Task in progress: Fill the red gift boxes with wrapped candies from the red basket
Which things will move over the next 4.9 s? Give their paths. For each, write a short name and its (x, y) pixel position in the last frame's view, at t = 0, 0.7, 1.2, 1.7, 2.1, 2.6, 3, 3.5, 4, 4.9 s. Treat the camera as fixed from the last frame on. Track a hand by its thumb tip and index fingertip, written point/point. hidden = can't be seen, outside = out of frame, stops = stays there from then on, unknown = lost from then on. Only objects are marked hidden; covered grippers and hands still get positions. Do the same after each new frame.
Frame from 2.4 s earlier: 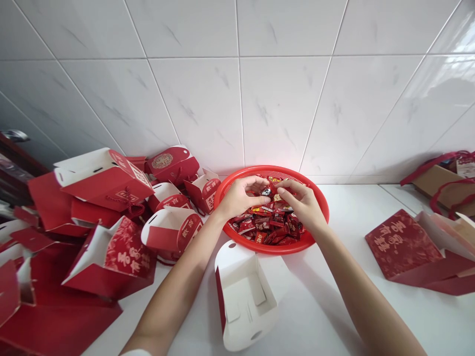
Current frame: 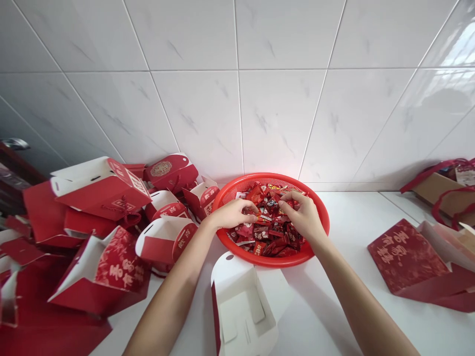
red candy with gold label: hidden (291, 198) (273, 209) (273, 211) (300, 194) (303, 193) (302, 193) (282, 214) (278, 222) (283, 206)
dark red candy with white label: hidden (258, 200) (260, 188) (271, 194) (293, 184) (293, 183) (292, 185) hidden hidden hidden
red and yellow candy packet with couple picture: (255, 195) (255, 195) (255, 195) (255, 195) (255, 195) (255, 195) (252, 200) (245, 208) (252, 198) (268, 183)
left hand: (258, 219)/(258, 216) (259, 210)/(258, 200) (260, 194)/(256, 184) (268, 202)/(267, 191) (258, 216)/(260, 216) (259, 216)/(261, 215) (249, 198)/(255, 199) (242, 190)/(239, 194) (248, 180)/(245, 184) (268, 206)/(271, 193)
right hand: (277, 201)/(280, 205) (287, 195)/(291, 187) (276, 200)/(279, 190) (274, 200)/(276, 199) (293, 186)/(298, 189) (294, 186)/(299, 190) (294, 187)/(293, 189) (280, 199)/(276, 199) (274, 203)/(269, 198) (283, 190)/(280, 185)

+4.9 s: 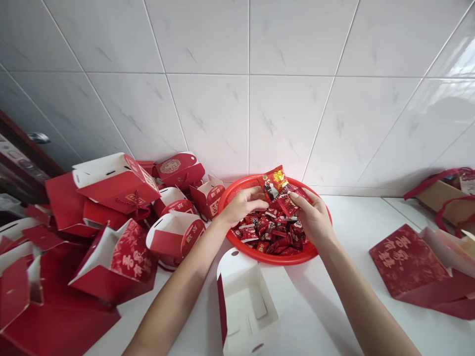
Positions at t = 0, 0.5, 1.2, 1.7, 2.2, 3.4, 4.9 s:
red candy with gold label: (288, 206) (288, 205) (289, 205) (292, 203) (286, 203) (316, 330) (290, 231)
dark red candy with white label: hidden hidden hidden hidden (282, 190) outside (271, 231)
red and yellow candy packet with couple picture: (274, 183) (272, 184) (270, 187) (270, 193) (265, 193) hidden (223, 324)
left hand: (273, 206)/(276, 193) (272, 193)/(275, 193) (269, 188)/(272, 189) (271, 192)/(274, 192) (274, 196)/(273, 188) unknown
right hand: (289, 190)/(285, 186) (290, 190)/(286, 185) (291, 191)/(288, 188) (294, 189)/(294, 192) (288, 192)/(284, 190) (313, 351)/outside (274, 236)/(268, 232)

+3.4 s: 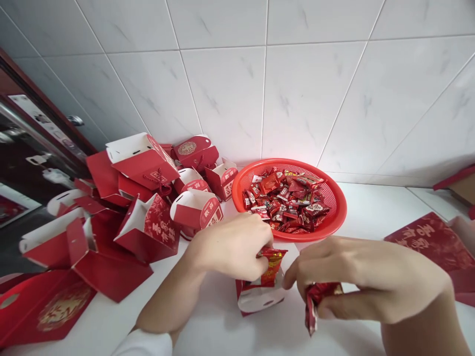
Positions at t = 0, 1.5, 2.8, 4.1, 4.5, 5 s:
red candy with gold label: (324, 293) (303, 207) (309, 212) (294, 209) (282, 212) (272, 232)
dark red candy with white label: (312, 311) (284, 205) (258, 278) (263, 301) stops
right hand: (319, 308)/(304, 329) (287, 210)/(281, 207) (290, 217)/(284, 214) (281, 210)/(279, 212) (285, 211)/(276, 203) (277, 227)/(280, 231)

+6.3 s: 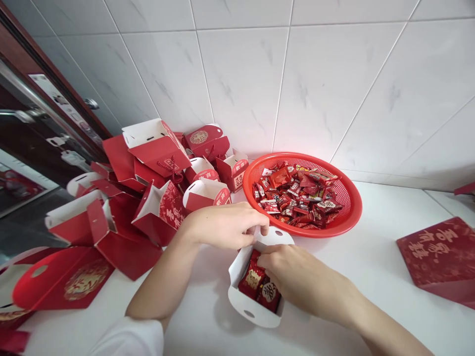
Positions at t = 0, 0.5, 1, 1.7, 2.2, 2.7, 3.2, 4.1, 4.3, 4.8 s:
dark red candy with white label: hidden hidden hidden hidden hidden hidden (305, 196) (298, 188) (299, 183) (307, 183)
left hand: (247, 237)/(262, 242) (251, 241)/(262, 243) (267, 227)/(269, 227) (282, 197)/(285, 200) (289, 217)/(292, 209) (282, 221)/(281, 221) (293, 206)/(301, 209) (299, 184)/(299, 182) (298, 180)/(298, 177) (306, 188)/(304, 187)
right hand: (284, 275)/(279, 291) (281, 267)/(274, 279) (311, 202)/(303, 201) (306, 194)/(300, 197) (319, 195)/(308, 193) (313, 199)/(305, 198) (315, 196)/(306, 195) (309, 196)/(304, 194) (307, 190)/(303, 189) (307, 188)/(312, 191)

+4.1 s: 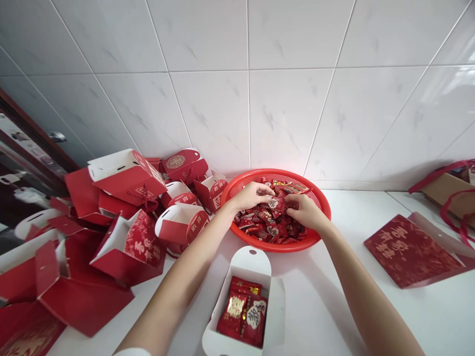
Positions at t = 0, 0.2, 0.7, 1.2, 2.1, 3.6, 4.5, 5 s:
dark red candy with white label: (275, 204) (274, 199) (280, 199) (282, 195) (280, 199) (266, 201) (269, 199) (271, 202)
left hand: (274, 200)/(275, 198) (273, 196)/(274, 193) (279, 204)/(278, 202) (280, 201)/(279, 200) (281, 203)/(272, 207) (260, 196)/(257, 206) (261, 198)/(260, 209) (267, 208)/(255, 217)
right hand: (286, 211)/(280, 209) (281, 206)/(278, 204) (277, 204)/(285, 206) (283, 195)/(287, 198) (280, 201)/(286, 204) (267, 209)/(276, 213) (270, 204)/(276, 205) (274, 208)/(275, 208)

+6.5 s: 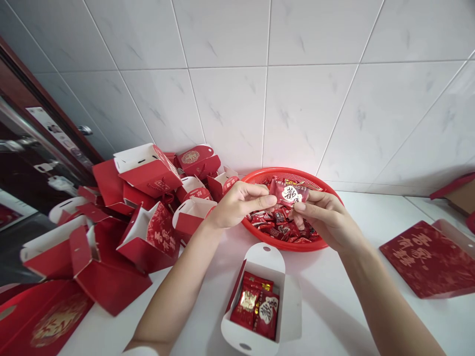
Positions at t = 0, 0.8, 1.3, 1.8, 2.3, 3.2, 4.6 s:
dark red candy with white label: (289, 194) (286, 198) (285, 200) (284, 200) (295, 196) (261, 292) hidden
left hand: (281, 199)/(265, 215) (281, 206)/(250, 212) (281, 204)/(265, 213) (283, 204)/(263, 214) (280, 237)/(273, 223) (244, 261)/(258, 258) (273, 211)/(270, 210)
right hand: (292, 204)/(295, 212) (292, 200)/(292, 206) (289, 201)/(294, 209) (288, 202)/(292, 209) (302, 196)/(310, 199) (269, 269)/(255, 282) (299, 215)/(293, 219)

